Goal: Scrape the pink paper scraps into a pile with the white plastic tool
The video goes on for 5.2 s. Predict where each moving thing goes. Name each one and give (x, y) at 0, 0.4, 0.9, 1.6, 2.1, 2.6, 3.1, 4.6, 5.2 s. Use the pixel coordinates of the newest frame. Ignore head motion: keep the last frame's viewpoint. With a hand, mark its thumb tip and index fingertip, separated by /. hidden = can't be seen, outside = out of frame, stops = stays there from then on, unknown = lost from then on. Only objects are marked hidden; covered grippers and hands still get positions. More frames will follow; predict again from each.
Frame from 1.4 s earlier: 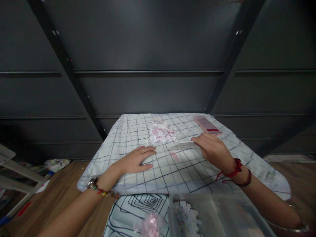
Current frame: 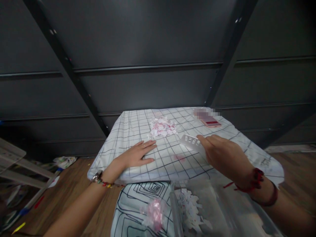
white plastic scraper: (192, 142) (180, 154) (157, 181) (182, 133) (179, 121) (162, 119) (160, 127) (162, 125) (163, 128)
small pink paper scraps: (180, 157) (176, 163) hidden hidden hidden hidden hidden hidden hidden
left hand: (152, 162)/(158, 147) (137, 174)/(144, 157) (136, 176)/(143, 158) (135, 176)/(142, 158) (140, 160)/(146, 147) (148, 139)/(148, 125) (148, 142)/(149, 127) stops
right hand: (209, 146)/(199, 142) (199, 157)/(187, 152) (179, 179)/(169, 181) (194, 129)/(187, 126) (189, 116)/(182, 114) (175, 114)/(165, 112) (169, 123)/(161, 124) (171, 121)/(163, 122) (173, 122)/(165, 123)

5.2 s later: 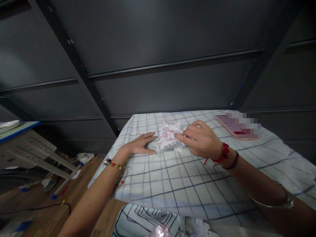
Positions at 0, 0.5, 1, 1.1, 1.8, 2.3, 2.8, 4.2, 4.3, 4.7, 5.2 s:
white plastic scraper: (172, 144) (175, 143) (174, 142) (172, 144) (172, 147) (177, 149) (179, 159) outside outside (185, 139) (174, 141)
right hand: (187, 137)/(175, 137) (191, 134)/(179, 134) (188, 135)/(177, 135) (187, 137)/(176, 137) (187, 139)/(176, 138) (191, 138)/(179, 138) (201, 157)/(188, 152) outside outside (201, 132)/(189, 128) (192, 133)/(179, 131)

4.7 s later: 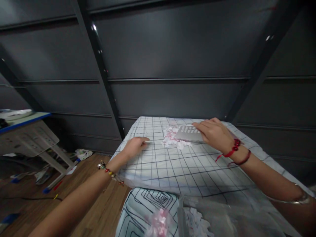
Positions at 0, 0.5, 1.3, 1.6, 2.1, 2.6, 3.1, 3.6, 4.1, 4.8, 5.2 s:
white plastic scraper: (189, 134) (181, 135) (182, 136) (181, 137) (180, 138) (180, 140) (180, 138) (183, 138) (180, 139) stops
left hand: (147, 145)/(149, 141) (160, 138)/(158, 132) stops
right hand: (201, 129)/(192, 126) (195, 130)/(185, 129) (198, 133)/(189, 133) (197, 134)/(187, 134) (194, 135)/(186, 135) (194, 136)/(185, 136) (195, 137)/(186, 135) (197, 136)/(188, 135) (194, 137)/(186, 136) stops

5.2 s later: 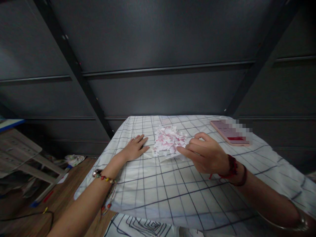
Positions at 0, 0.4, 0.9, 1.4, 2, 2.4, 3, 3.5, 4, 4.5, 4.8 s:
white plastic scraper: (171, 156) (173, 156) (173, 154) (177, 156) (189, 150) (177, 167) (168, 193) (165, 211) outside (204, 161) (206, 164)
right hand: (190, 152)/(177, 151) (193, 151)/(181, 150) (192, 149)/(181, 147) (194, 150)/(183, 149) (206, 145)/(194, 143) (201, 165)/(187, 160) (196, 191)/(179, 184) (196, 215)/(178, 203) outside (229, 161)/(213, 151) (231, 163)/(214, 153)

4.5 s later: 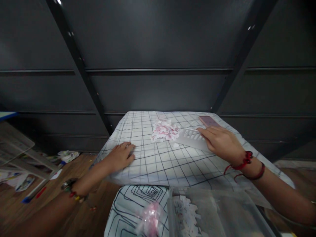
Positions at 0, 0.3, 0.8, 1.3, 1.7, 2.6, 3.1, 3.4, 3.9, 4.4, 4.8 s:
white plastic scraper: (191, 138) (192, 140) (191, 134) (187, 135) (187, 138) (172, 135) (167, 134) (159, 136) (165, 135) (171, 135) (175, 144)
small clump of white paper scraps: hidden hidden hidden hidden (176, 145) (175, 152) stops
left hand: (134, 155)/(135, 147) (144, 151)/(143, 141) (144, 152)/(144, 143) unknown
right hand: (206, 136)/(197, 131) (207, 136)/(198, 132) (203, 129)/(196, 127) (199, 131)/(192, 129) (202, 133)/(193, 131) (185, 134)/(176, 131) (182, 130)/(172, 128) (170, 131)/(163, 131) (176, 131)/(169, 130) (186, 132)/(176, 130) (192, 140)/(182, 140)

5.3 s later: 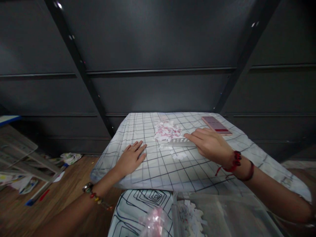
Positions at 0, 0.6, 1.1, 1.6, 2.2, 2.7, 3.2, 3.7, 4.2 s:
white plastic scraper: (180, 142) (180, 138) (176, 141) (177, 145) (183, 152) (194, 146) (194, 159) (199, 171) (220, 187)
small clump of white paper scraps: (179, 155) (179, 155) (179, 155) (179, 155) (184, 158) (198, 169) (198, 169) (202, 178) hidden
left hand: (145, 154)/(146, 146) (145, 155)/(146, 146) (145, 155)/(146, 146) (145, 155)/(146, 146) (146, 154)/(146, 146) (145, 154)/(146, 146) (161, 172)/(165, 157) (163, 183)/(169, 163) (164, 183)/(168, 163)
right hand: (197, 139)/(184, 137) (196, 136)/(184, 134) (191, 136)/(180, 137) (193, 137)/(183, 138) (199, 141)/(190, 145) (213, 143)/(201, 144) (220, 156)/(206, 158) (220, 163)/(215, 171) (255, 181)/(234, 182)

